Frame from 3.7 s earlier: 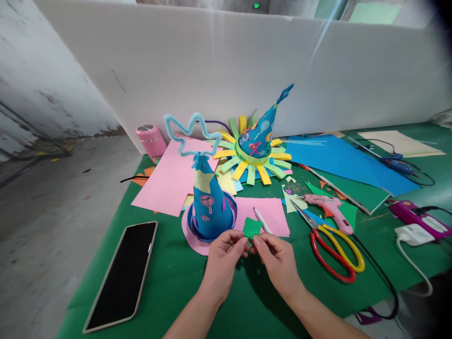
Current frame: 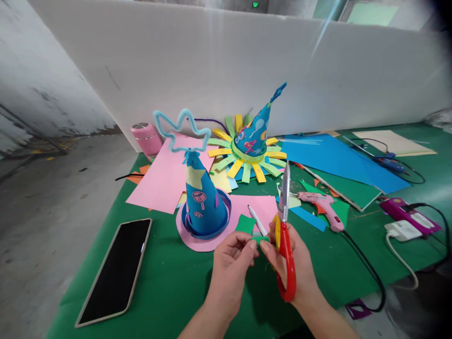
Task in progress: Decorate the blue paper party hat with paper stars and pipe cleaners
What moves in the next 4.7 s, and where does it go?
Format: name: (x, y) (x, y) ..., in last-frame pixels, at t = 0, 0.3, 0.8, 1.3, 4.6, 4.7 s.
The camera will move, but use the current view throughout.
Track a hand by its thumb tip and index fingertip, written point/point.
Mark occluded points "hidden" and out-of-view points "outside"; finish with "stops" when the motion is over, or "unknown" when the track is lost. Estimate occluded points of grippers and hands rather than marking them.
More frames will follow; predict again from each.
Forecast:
red and yellow scissors: (284, 231) (282, 234) hidden hidden (277, 259) (278, 260)
small green paper piece: (258, 239) (252, 230) (247, 221) (255, 218) (252, 216) (249, 213)
left hand: (258, 242)/(255, 245) (248, 230)/(244, 236) (244, 210)/(240, 216) (253, 215)/(250, 220) (249, 212)/(248, 220) (245, 211)/(243, 218)
right hand: (257, 246)/(270, 227) (266, 244)/(270, 233) unknown

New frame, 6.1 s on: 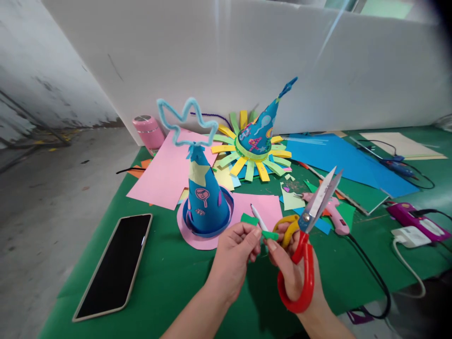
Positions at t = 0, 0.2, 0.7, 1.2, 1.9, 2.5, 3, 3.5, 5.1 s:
red and yellow scissors: (303, 237) (300, 237) (297, 243) (278, 271) (277, 262) (278, 261) (279, 262) hidden (280, 267)
small green paper piece: (268, 236) (267, 236) (255, 227) (248, 212) (258, 218) (261, 218) (261, 219) (261, 220) (259, 224)
left hand: (263, 230)/(259, 240) (263, 230)/(259, 240) (252, 220)/(246, 232) (244, 202)/(240, 214) (254, 211)/(251, 222) (257, 212)/(254, 223) (258, 212)/(256, 223) (259, 213)/(255, 222) (260, 216)/(255, 226)
right hand: (269, 238)/(278, 229) (266, 238)/(277, 229) (268, 248)/(273, 237) (271, 274)/(261, 277) (271, 273)/(260, 268) (272, 283)/(258, 262) (269, 273)/(259, 268) unknown

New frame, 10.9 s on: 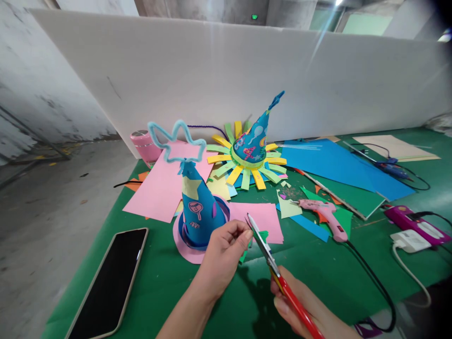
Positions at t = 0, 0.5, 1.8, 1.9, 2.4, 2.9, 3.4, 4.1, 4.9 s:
red and yellow scissors: (281, 279) (281, 279) (292, 269) (300, 260) (310, 243) (306, 242) stops
small green paper piece: (254, 237) (254, 238) (262, 232) (260, 232) (252, 240) (241, 242) stops
left hand: (255, 231)/(251, 242) (255, 230)/(252, 242) (262, 226)/(259, 236) (260, 227)/(257, 236) (252, 238)/(249, 245) (238, 238)/(237, 247) (236, 240)/(237, 246) (240, 246)/(245, 244) (238, 249)/(246, 249)

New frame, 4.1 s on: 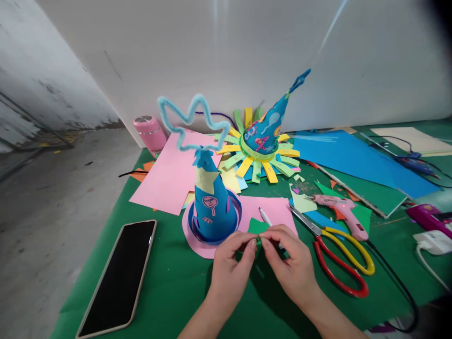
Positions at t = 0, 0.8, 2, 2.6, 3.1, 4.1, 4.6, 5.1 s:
small green paper piece: (258, 240) (259, 242) (263, 242) (261, 244) (262, 250) (256, 243) stops
left hand: (257, 243)/(262, 242) (255, 247)/(265, 248) (256, 253)/(267, 249) (262, 244)/(262, 251) (262, 249)/(259, 260) (254, 240)/(253, 248) (255, 241)/(255, 250) (254, 241)/(256, 252)

